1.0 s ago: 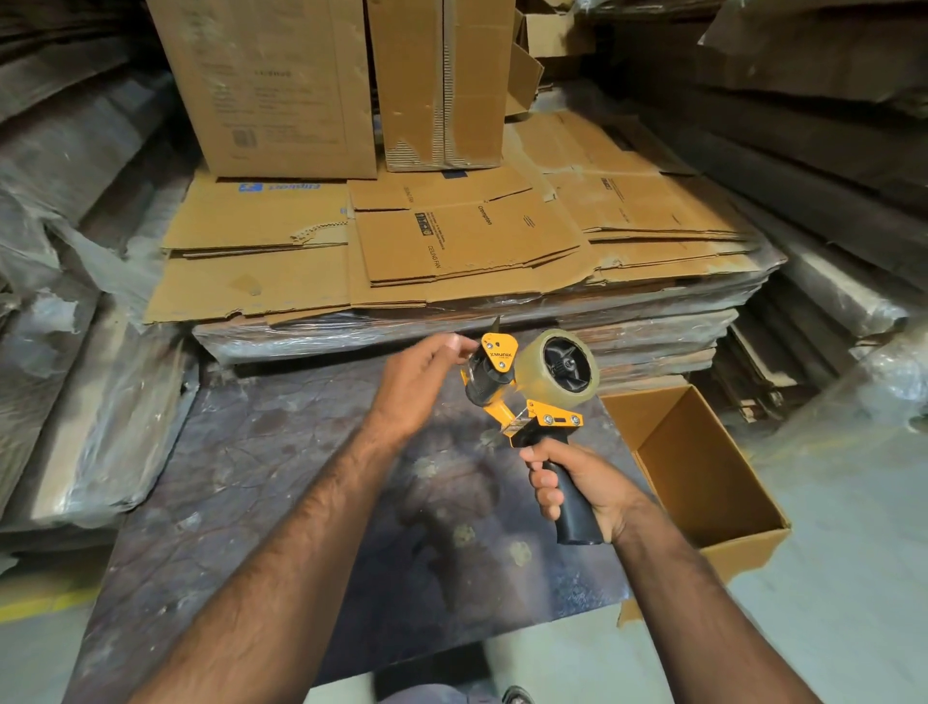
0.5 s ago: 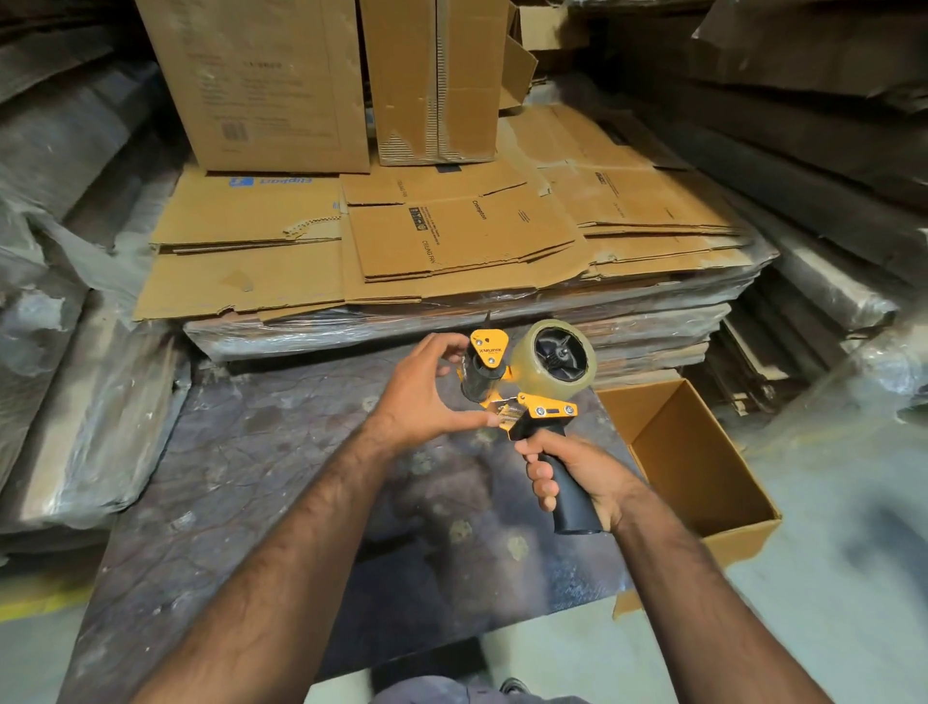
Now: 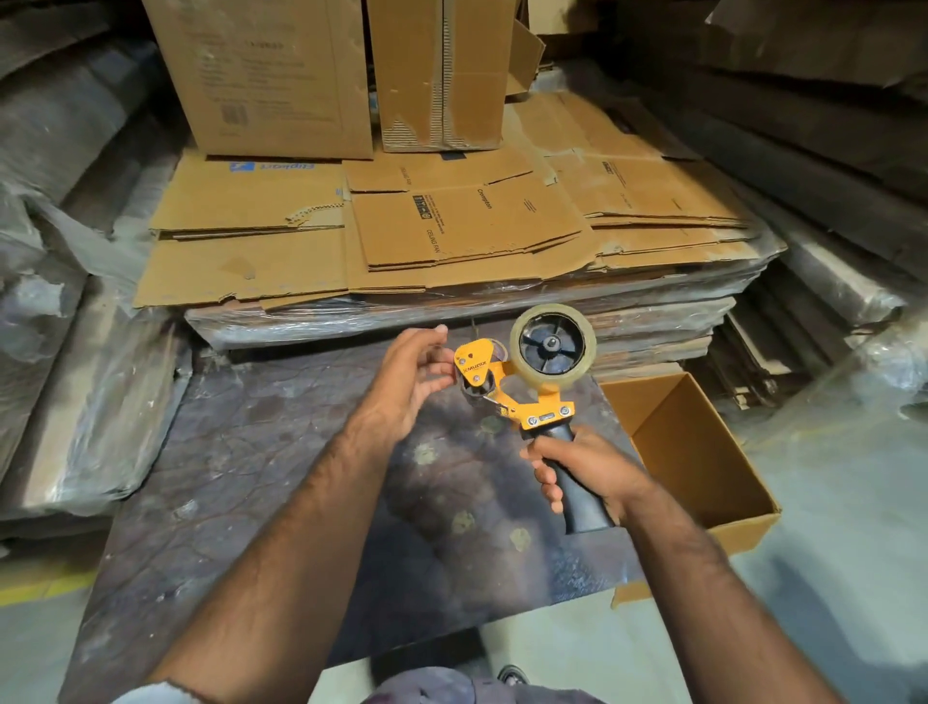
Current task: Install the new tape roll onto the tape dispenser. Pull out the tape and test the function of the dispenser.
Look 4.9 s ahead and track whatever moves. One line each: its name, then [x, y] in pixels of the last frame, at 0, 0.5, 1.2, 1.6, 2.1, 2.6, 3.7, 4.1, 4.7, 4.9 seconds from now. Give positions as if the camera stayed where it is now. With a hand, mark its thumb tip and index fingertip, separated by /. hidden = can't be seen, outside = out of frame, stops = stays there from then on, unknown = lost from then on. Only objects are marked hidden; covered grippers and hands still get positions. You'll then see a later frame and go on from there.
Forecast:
orange and black tape dispenser with clear tape roll: [534, 401] [595, 433] [624, 462] [617, 477] [606, 528] [642, 588] [653, 594] [674, 631] [683, 653] [686, 651]
left hand: [446, 333]/[453, 343] [504, 365]/[503, 372] [557, 435]/[566, 433] [556, 423]/[568, 420] [549, 468]/[563, 469] [587, 507]/[578, 504] [568, 535]/[595, 511] [581, 546]/[605, 527] [613, 568]/[622, 526] [624, 568]/[621, 524]
right hand: [523, 456]/[533, 467] [588, 469]/[605, 488] [625, 498]/[644, 514] [616, 517]/[631, 523] [602, 564]/[619, 581] [643, 629]/[667, 657] [662, 633]/[679, 652] [678, 676]/outside [686, 703]/outside outside

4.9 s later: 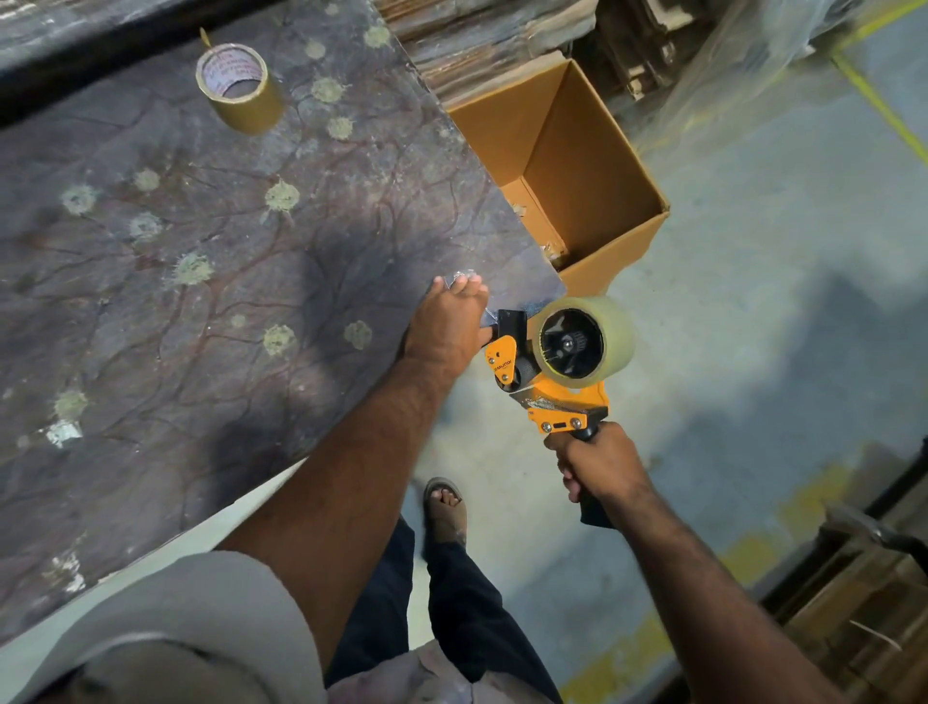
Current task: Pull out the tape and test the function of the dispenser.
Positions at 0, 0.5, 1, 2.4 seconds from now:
orange and black tape dispenser with clear tape roll: [557, 389] [556, 436] [574, 352] [339, 166]
left hand: [488, 325]/[481, 277] [493, 318]/[483, 278] [469, 289]/[465, 287] [153, 184]/[200, 216]
right hand: [555, 443]/[562, 463] [559, 494]/[556, 504] [567, 417]/[574, 434] [362, 247]/[398, 237]

